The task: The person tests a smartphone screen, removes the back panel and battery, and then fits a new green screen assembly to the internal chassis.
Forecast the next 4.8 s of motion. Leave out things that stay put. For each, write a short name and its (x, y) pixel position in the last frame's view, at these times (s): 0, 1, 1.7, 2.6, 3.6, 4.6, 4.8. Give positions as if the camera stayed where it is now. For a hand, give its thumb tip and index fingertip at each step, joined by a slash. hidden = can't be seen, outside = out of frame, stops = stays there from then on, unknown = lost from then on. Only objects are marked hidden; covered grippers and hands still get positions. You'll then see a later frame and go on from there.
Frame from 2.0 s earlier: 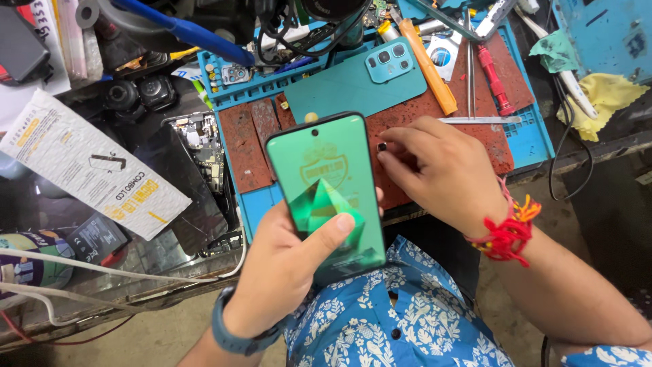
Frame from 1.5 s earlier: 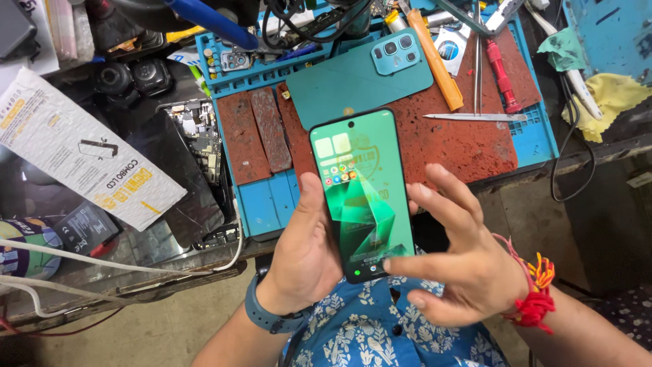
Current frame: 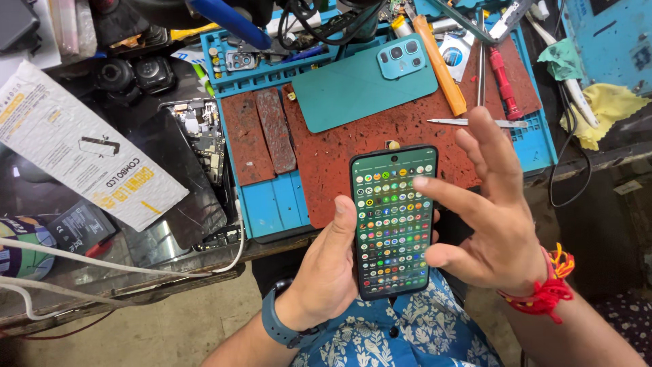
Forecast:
smartphone with printed screen film: (393, 222) (380, 211) (377, 210) (401, 226) (389, 218) (378, 209) (378, 210)
left hand: (339, 194)/(415, 198) (323, 184)/(403, 184) (321, 182)/(399, 179) (344, 199)/(423, 201) (330, 190)/(413, 189) (319, 179)/(401, 179) (321, 181)/(400, 180)
right hand: (423, 259)/(424, 176) (426, 295)/(413, 255) (443, 339)/(416, 256) (431, 275)/(425, 190) (434, 343)/(411, 280) (432, 348)/(407, 264) (441, 347)/(416, 264)

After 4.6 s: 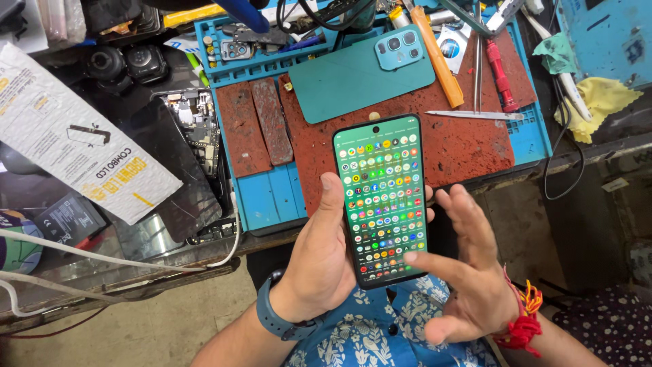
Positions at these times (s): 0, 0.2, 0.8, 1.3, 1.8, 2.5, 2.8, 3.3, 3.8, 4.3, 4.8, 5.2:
smartphone with printed screen film: (382, 202) (383, 203) (390, 211) (389, 209) (389, 209) (380, 199) (385, 201) (385, 198) (349, 184) (339, 192) (358, 205) (369, 204)
left hand: (323, 172)/(405, 172) (325, 173)/(404, 173) (336, 182)/(410, 184) (332, 179)/(413, 181) (332, 179)/(410, 182) (322, 172)/(400, 170) (328, 173)/(406, 169) (328, 179)/(405, 172) (303, 208)/(361, 152) (304, 259)/(359, 179) (302, 245)/(377, 207) (310, 227)/(396, 178)
right hand: (436, 340)/(410, 257) (445, 339)/(420, 257) (454, 300)/(447, 201) (455, 314)/(430, 237) (454, 319)/(423, 239) (450, 344)/(413, 254) (462, 332)/(425, 252) (472, 297)/(450, 188) (456, 313)/(411, 225) (434, 340)/(385, 191) (432, 295)/(388, 147) (499, 311)/(434, 212)

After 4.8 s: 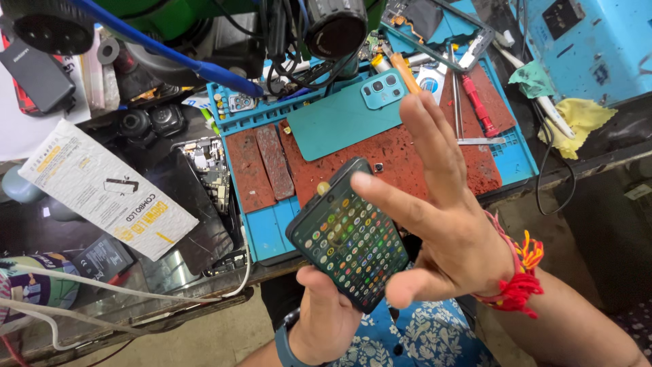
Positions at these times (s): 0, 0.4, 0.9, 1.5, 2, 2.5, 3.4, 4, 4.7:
smartphone with printed screen film: (349, 233) (355, 232) (372, 241) (368, 238) (367, 230) (362, 226) stops
left hand: (300, 272)/(368, 234) (301, 254)/(380, 208) (316, 247)/(397, 221) (310, 231)/(410, 223) (307, 222)/(405, 213) (303, 219)/(397, 205) (299, 222)/(393, 202) (303, 228)/(394, 207) (303, 224)/(399, 209)
right hand: (401, 307)/(360, 183) (469, 321)/(413, 236) (434, 306)/(403, 205) (455, 357)/(415, 291) (463, 358)/(414, 274) outside/(407, 293) outside/(404, 300) (434, 347)/(410, 269) (441, 357)/(407, 276)

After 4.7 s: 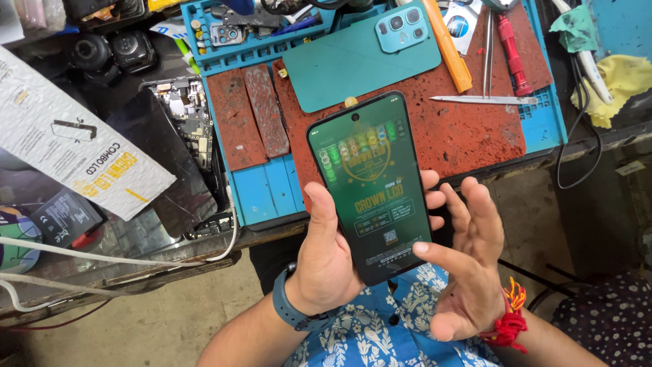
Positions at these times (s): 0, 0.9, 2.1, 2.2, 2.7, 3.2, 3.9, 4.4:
right hand: (452, 335)/(418, 245) (402, 355)/(380, 277) (474, 337)/(441, 250) (476, 334)/(443, 247) (468, 328)/(437, 240) (466, 329)/(428, 249) (438, 329)/(414, 261) (417, 331)/(401, 259)

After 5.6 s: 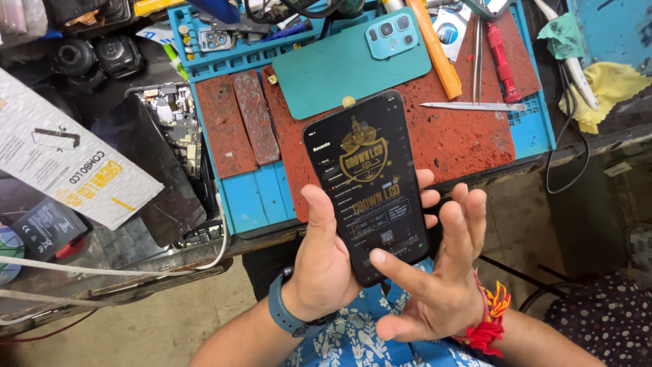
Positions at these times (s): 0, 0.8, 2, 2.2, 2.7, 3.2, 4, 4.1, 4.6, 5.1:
right hand: (380, 332)/(375, 255) (394, 324)/(390, 254) (408, 317)/(405, 242) (409, 320)/(402, 244) (399, 334)/(387, 256) (387, 335)/(378, 259) (409, 318)/(406, 242) (413, 320)/(410, 239) (415, 314)/(413, 241) (396, 320)/(397, 250)

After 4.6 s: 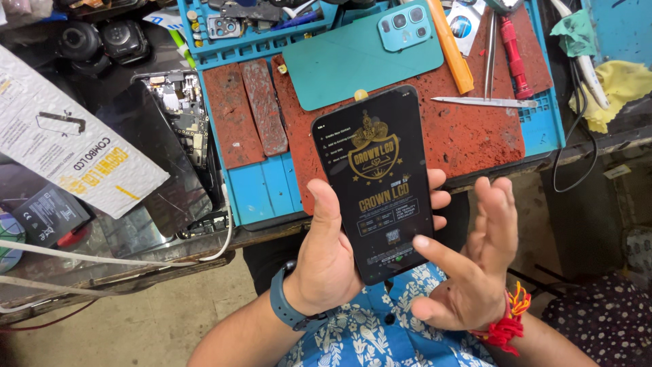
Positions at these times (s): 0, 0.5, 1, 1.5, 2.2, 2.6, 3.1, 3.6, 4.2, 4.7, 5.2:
right hand: (419, 313)/(418, 240) (399, 319)/(401, 248) (393, 338)/(383, 258) (406, 323)/(399, 250) (424, 297)/(425, 229) (426, 286)/(430, 214) (426, 287)/(432, 212) (429, 291)/(437, 215) (434, 294)/(443, 213) (425, 289)/(438, 212) (420, 290)/(435, 212)

